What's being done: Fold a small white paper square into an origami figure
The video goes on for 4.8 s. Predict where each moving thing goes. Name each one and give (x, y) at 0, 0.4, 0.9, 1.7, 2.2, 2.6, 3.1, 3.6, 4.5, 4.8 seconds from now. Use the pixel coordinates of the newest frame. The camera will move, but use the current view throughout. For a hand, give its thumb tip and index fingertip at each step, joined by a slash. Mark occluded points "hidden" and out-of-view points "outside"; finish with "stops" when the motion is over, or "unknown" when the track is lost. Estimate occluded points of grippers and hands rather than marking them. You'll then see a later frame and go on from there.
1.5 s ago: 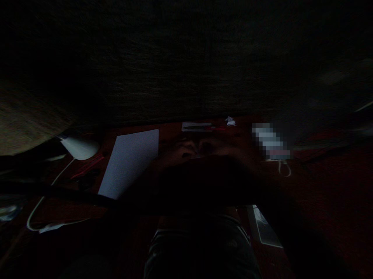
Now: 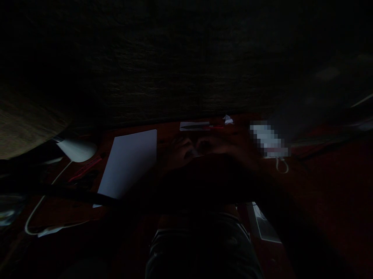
small white origami paper square: (197, 155) (194, 148) (183, 127) (188, 131) (188, 135) (188, 138) stops
left hand: (192, 154)/(193, 153) (191, 149)/(190, 148) (182, 136)/(177, 133) (189, 141)/(177, 128) (191, 142)/(186, 134) unknown
right hand: (201, 155)/(197, 150) (195, 138)/(198, 142) (195, 136)/(196, 128) (189, 139)/(188, 139) (189, 143)/(190, 140) (187, 144)/(189, 145) (190, 143)/(194, 140) (193, 143)/(196, 143) (193, 141)/(193, 144) (193, 142)/(192, 144)

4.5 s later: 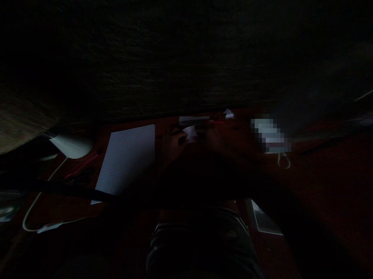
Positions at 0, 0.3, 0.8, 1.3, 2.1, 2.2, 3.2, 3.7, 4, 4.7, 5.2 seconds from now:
left hand: (185, 140)/(187, 140) (185, 140)/(187, 141) (186, 141)/(187, 143) (186, 141)/(188, 142) (189, 146)/(191, 145) (191, 148)/(191, 144) (185, 141)/(189, 143) stops

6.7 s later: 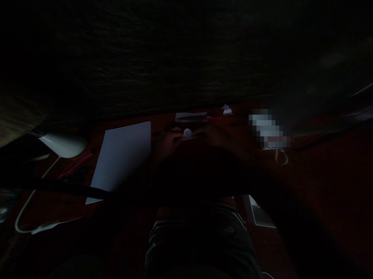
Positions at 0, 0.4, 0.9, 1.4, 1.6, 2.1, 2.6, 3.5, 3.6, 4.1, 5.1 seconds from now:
right hand: (194, 137)/(186, 139) (195, 136)/(187, 140) (195, 137)/(189, 140) (195, 137)/(191, 140) (196, 137)/(193, 141) (196, 139)/(195, 142) (196, 139)/(189, 141) (197, 136)/(188, 138) (197, 137)/(188, 139) (195, 137)/(189, 141) (197, 137)/(193, 138)

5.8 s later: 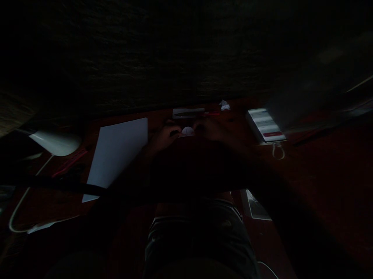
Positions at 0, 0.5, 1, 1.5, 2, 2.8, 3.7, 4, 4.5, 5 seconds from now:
left hand: (179, 134)/(181, 135) (179, 134)/(187, 130) (180, 133)/(187, 131) (179, 134)/(188, 131) (180, 137)/(188, 132) (181, 136)/(187, 135) (178, 138)/(190, 135) (177, 139)/(190, 136) (178, 140)/(191, 136) (178, 139)/(187, 137)

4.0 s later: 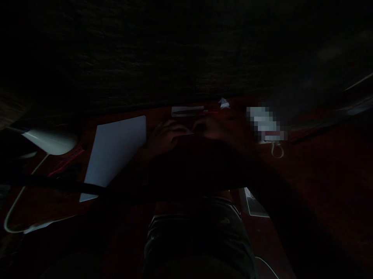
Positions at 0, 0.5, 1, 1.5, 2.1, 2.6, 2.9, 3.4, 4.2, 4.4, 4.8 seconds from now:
left hand: (176, 138)/(190, 135) (177, 138)/(190, 134) (177, 137)/(186, 135) (176, 138)/(186, 135) (177, 137)/(185, 126) (176, 135)/(184, 130) (174, 135)/(185, 131) (172, 134)/(177, 137) (181, 134)/(185, 138) (181, 135)/(185, 138) (180, 136)/(191, 135)

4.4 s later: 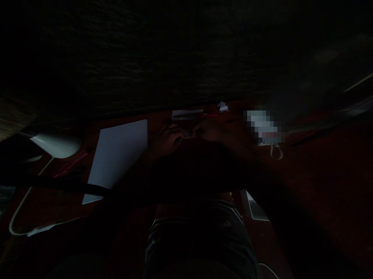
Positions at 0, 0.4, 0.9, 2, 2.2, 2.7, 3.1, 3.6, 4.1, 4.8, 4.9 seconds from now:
small white origami paper square: (189, 136) hidden hidden (188, 135) (187, 134) (186, 132) (184, 131) (183, 133) (183, 128) (179, 134) (180, 135)
left hand: (181, 138)/(185, 141) (181, 139)/(191, 138) (180, 139)/(190, 138) (181, 140)/(188, 138) (183, 136)/(184, 130) (181, 133)/(181, 135) (182, 131)/(182, 133) (183, 132)/(176, 138) (181, 129)/(179, 135) (182, 133)/(178, 137) (180, 134)/(176, 138)
right hand: (197, 133)/(191, 139) (198, 134)/(193, 140) (198, 134)/(193, 139) (190, 137)/(188, 136) (192, 137)/(189, 137) (188, 135)/(187, 132) (186, 133)/(183, 133) (184, 132)/(185, 132) (183, 129)/(187, 132) (185, 134)/(184, 136) (184, 135)/(183, 134)

